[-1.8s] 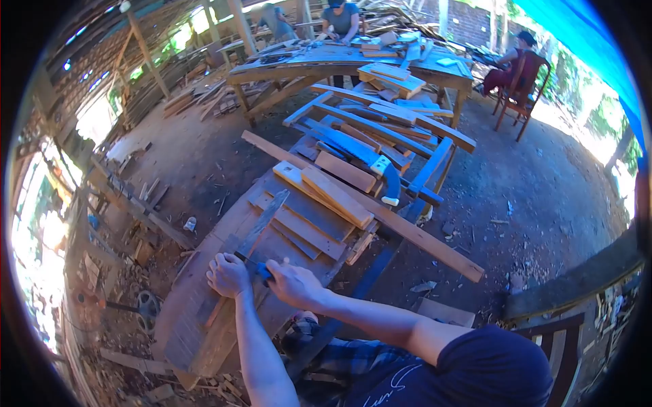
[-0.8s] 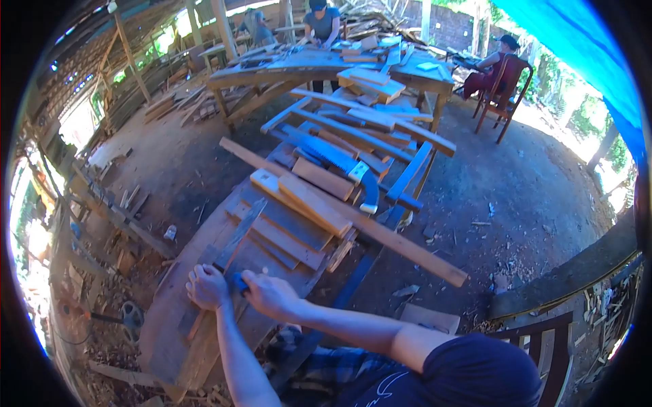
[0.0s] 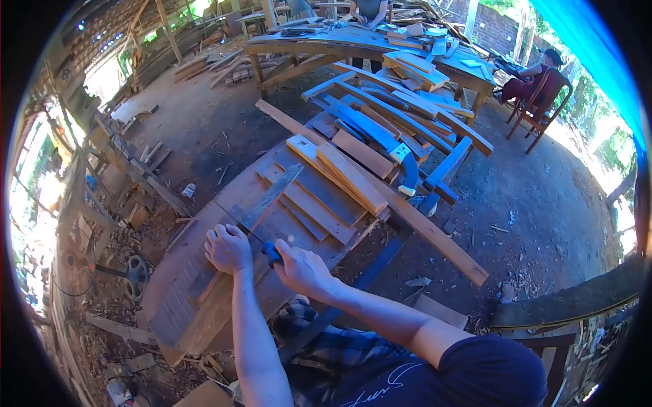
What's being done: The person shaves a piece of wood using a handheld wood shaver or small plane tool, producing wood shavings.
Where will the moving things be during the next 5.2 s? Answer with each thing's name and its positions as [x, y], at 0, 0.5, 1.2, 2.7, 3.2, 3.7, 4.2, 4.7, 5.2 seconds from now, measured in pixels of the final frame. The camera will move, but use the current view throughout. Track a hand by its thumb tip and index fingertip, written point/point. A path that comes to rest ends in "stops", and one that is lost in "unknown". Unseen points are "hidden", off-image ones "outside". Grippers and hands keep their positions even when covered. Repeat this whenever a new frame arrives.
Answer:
small hand saw with blue and black handle: [261, 242] [245, 230] [259, 241] [255, 238] [255, 241] [243, 230] [244, 229] [254, 239] [256, 240]
right hand: [276, 262]/[280, 251] [258, 245]/[263, 237] [275, 260]/[280, 251] [265, 254]/[270, 242] [270, 259]/[276, 250] [262, 245]/[268, 236] [260, 247]/[266, 238] [267, 255]/[273, 246] [270, 259]/[276, 252]

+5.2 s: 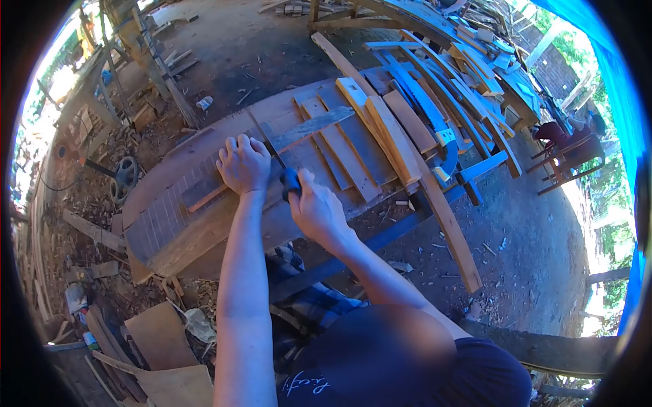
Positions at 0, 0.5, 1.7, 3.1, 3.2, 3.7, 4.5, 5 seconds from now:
small hand saw with blue and black handle: [282, 166] [273, 151] [285, 166] [289, 166] [277, 151] [276, 150] [278, 151] [287, 164]
right hand: [292, 192]/[300, 185] [286, 176]/[294, 170] [300, 194]/[307, 185] [301, 193]/[310, 184] [285, 174]/[294, 165] [285, 175]/[295, 166] [286, 173]/[295, 164] [298, 191]/[307, 183]

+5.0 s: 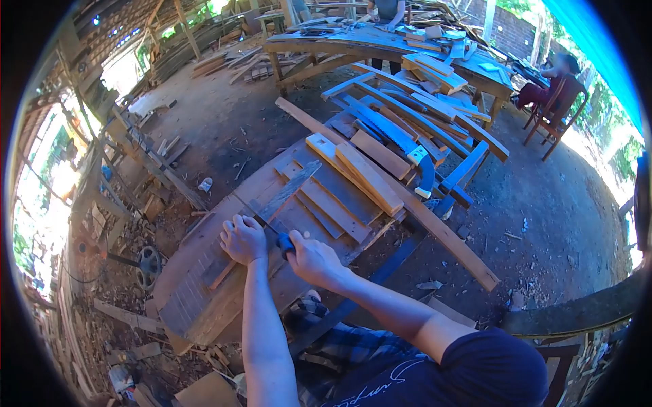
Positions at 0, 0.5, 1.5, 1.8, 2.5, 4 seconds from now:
small hand saw with blue and black handle: [275, 232] [278, 235] [263, 221] [268, 228] [280, 236] [267, 225]
left hand: [242, 217]/[240, 222] [243, 218]/[241, 224] [242, 219]/[240, 225] [243, 218]/[242, 224] [242, 217]/[240, 224] [215, 280]/[225, 276]
right hand: [290, 252]/[296, 243] [295, 256]/[299, 246] [275, 237]/[281, 229] [283, 245]/[289, 237] [294, 255]/[300, 247] [279, 245]/[285, 236]

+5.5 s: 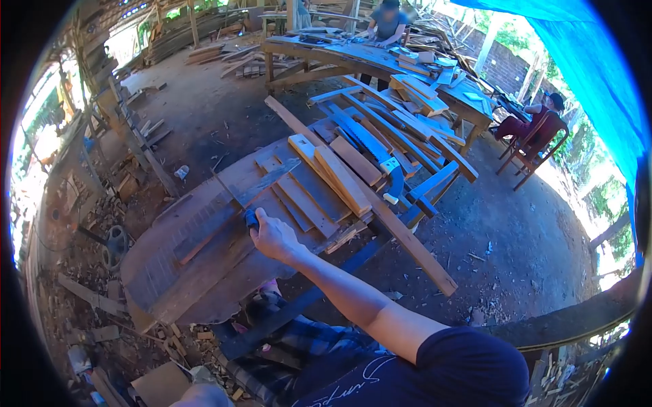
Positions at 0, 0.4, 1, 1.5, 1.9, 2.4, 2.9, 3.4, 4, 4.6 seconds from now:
small hand saw with blue and black handle: hidden [243, 208] [245, 208] [253, 216] [254, 217] [246, 209] [240, 202] [249, 211] stops

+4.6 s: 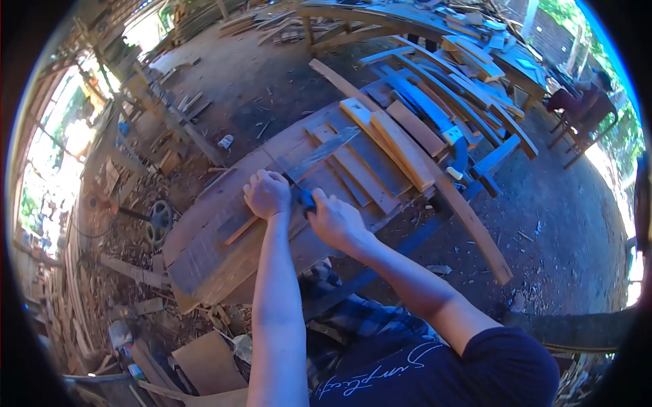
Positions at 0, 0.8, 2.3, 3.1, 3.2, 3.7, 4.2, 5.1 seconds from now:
right hand: [310, 209]/[318, 201] [313, 209]/[320, 203] [300, 198]/[307, 190] [312, 206]/[319, 198] [313, 213]/[321, 204] [307, 208]/[314, 198] [304, 196]/[311, 187] [309, 207]/[317, 197]

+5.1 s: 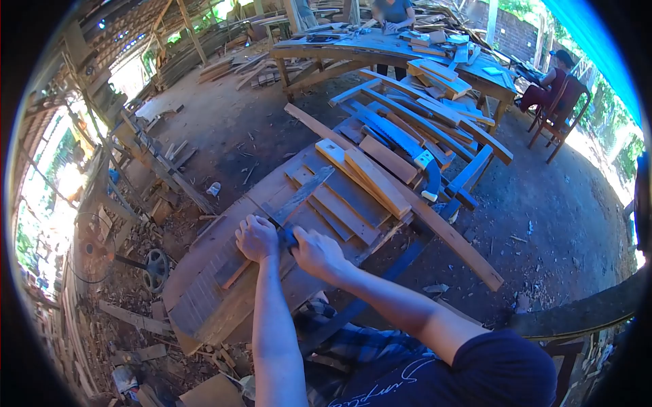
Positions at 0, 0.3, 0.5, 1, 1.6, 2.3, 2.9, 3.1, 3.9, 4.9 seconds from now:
small hand saw with blue and black handle: [281, 227] [271, 217] [283, 231] [277, 221] [281, 228] [271, 219] [288, 236] [270, 217] [271, 218] [308, 245]
right hand: [294, 247]/[300, 237] [283, 233]/[288, 227] [296, 247]/[302, 240] [284, 235]/[288, 228] [297, 242]/[299, 236] [282, 235]/[287, 228] [300, 251]/[306, 244] [281, 235]/[289, 229] [284, 237]/[290, 229] [326, 271]/[334, 263]

